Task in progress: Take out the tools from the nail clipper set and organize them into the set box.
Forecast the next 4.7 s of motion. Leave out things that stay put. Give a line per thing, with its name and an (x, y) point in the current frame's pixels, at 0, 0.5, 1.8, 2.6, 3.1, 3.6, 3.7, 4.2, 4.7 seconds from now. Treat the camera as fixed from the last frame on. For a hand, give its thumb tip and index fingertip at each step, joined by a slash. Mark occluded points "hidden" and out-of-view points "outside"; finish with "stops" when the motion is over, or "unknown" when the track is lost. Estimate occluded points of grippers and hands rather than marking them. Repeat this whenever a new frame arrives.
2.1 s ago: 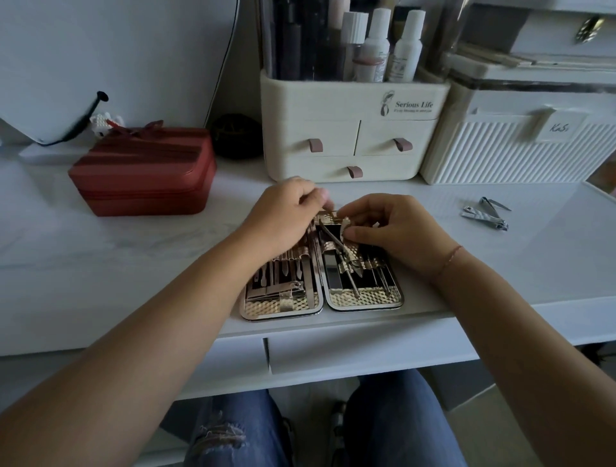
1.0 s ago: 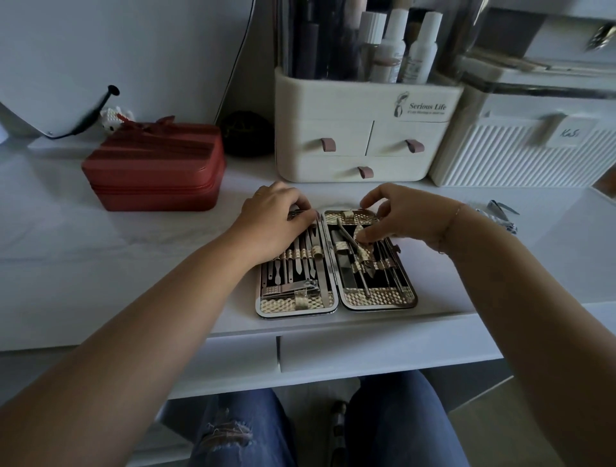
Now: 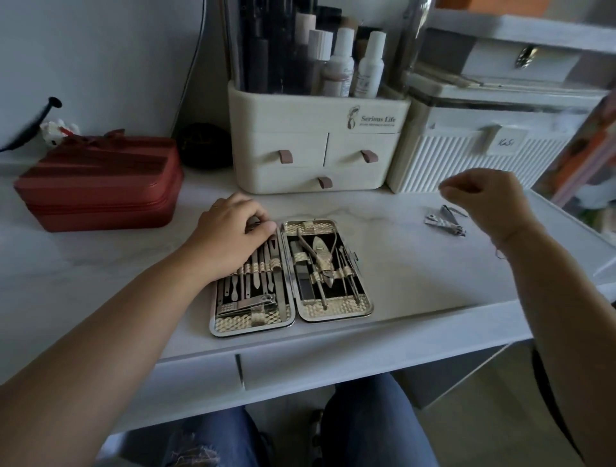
silver nail clipper: (445, 225) (448, 223) (337, 213) (333, 219) (319, 223) (310, 225) (307, 226) stops
left hand: (274, 220)/(268, 222) (272, 221)/(271, 226) (322, 209)/(330, 213) (284, 212)/(282, 215) (283, 210)/(273, 225) (283, 209)/(279, 221) (283, 209)/(279, 221) (281, 207)/(271, 223) (280, 207)/(269, 223)
right hand: (442, 191)/(439, 184) (438, 225)/(439, 222) (351, 199)/(353, 201) (358, 191)/(345, 206) (339, 198)/(326, 213) (330, 201)/(323, 208) (314, 208)/(315, 213) (302, 220)/(303, 217) (302, 223)/(309, 220)

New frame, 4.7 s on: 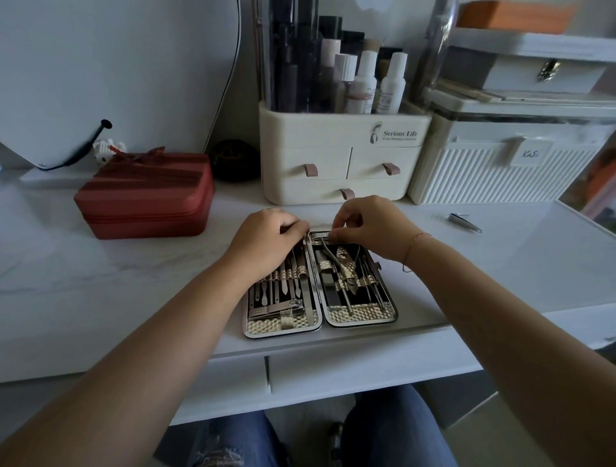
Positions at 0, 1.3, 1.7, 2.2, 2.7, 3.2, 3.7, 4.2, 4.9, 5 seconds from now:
gold manicure set case: (318, 282) (314, 295) (314, 295) (314, 295) (301, 288) (300, 287) (297, 290) (291, 288) (298, 288) (300, 287)
small silver nail clipper: (465, 223) (322, 233) (320, 248) (326, 314) (299, 322) (286, 326) (274, 326) (265, 327) stops
left hand: (307, 218)/(295, 233) (320, 226)/(328, 219) (319, 251)/(319, 236) (265, 262)/(274, 255) (279, 266)/(283, 268) (277, 267)/(281, 268) (247, 347)/(276, 281) (260, 348)/(276, 295) (270, 322)/(270, 309) (266, 327)/(268, 316)
right hand: (327, 233)/(334, 230) (329, 243)/(320, 229) (315, 249)/(312, 229) (324, 290)/(340, 296) (318, 290)/(328, 297) (279, 308)/(299, 305) (296, 322)/(292, 311) (276, 329)/(282, 316) (279, 318)/(282, 315) (280, 317)/(283, 315)

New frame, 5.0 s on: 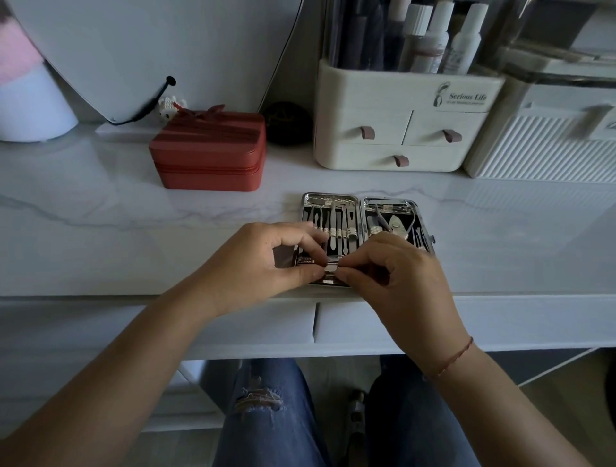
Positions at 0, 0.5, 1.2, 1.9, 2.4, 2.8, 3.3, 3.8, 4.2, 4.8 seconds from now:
left hand: (323, 275)/(326, 265) (323, 260)/(327, 241) (348, 232)/(344, 204) (337, 210)/(342, 194) (313, 243)/(321, 209) (315, 253)/(322, 213) (314, 251)/(318, 213) (434, 317)/(431, 277) (432, 320)/(430, 276) (443, 321)/(438, 278)
right hand: (337, 267)/(340, 266) (374, 269)/(359, 254) (426, 232)/(402, 219) (426, 242)/(405, 226) (453, 267)/(427, 250) (450, 280)/(425, 264) (450, 284)/(420, 265) (426, 216)/(407, 215) (426, 219)/(410, 224) (430, 228)/(416, 230)

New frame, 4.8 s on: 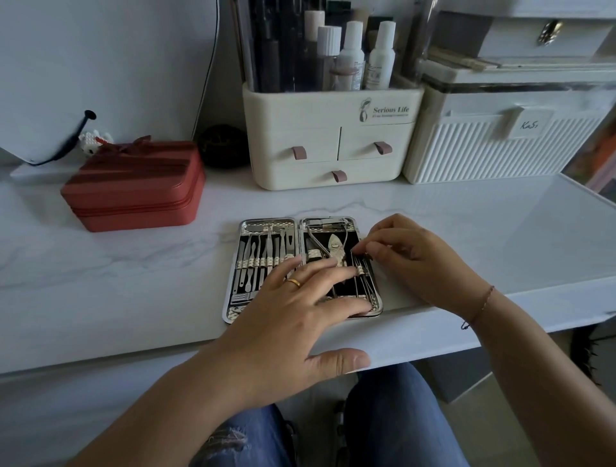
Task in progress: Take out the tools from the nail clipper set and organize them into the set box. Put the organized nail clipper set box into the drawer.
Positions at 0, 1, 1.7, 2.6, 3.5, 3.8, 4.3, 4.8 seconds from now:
gold manicure set case: (301, 268) (305, 268) (304, 261) (339, 261) stops
white vanity drawer: (450, 330) (450, 330) (450, 330) (450, 330) (450, 330) (450, 330) (518, 374) (563, 430)
left hand: (373, 349)/(373, 299) (325, 312)/(323, 249) (206, 210)/(254, 224) (360, 320)/(350, 238) (339, 377)/(347, 370) (344, 372)/(348, 361) (382, 439)/outside (435, 456)/(388, 449)
right hand: (365, 246)/(350, 249) (368, 248)/(351, 244) (393, 235)/(377, 229) (352, 245)/(354, 246) (447, 354)/(435, 351) (457, 344)/(432, 334) (514, 388)/(478, 406) (521, 430)/(505, 394)

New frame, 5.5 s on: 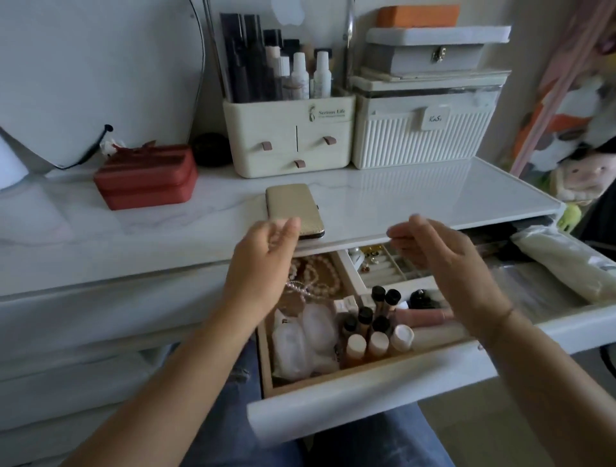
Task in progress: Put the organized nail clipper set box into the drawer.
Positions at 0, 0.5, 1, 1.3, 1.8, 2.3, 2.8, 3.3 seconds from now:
gold manicure set case: (295, 210) (298, 209) (393, 251) (428, 268) (400, 256) (401, 256) hidden hidden
white vanity drawer: (472, 366) (472, 366) (472, 366) (472, 366) (472, 366) (471, 363) (441, 308) (402, 257)
left hand: (297, 213)/(300, 231) (299, 201)/(291, 192) (380, 247)/(383, 224) (387, 266)/(397, 260) (374, 257)/(377, 251) (404, 389)/(386, 277) (352, 307)/(323, 227) (294, 264)/(299, 235)
right hand: (407, 216)/(386, 234) (321, 177)/(319, 191) (435, 227)/(437, 244) (470, 260)/(466, 271) (437, 247)/(435, 241) (445, 377)/(429, 265) (399, 299)/(415, 223) (375, 243)/(394, 221)

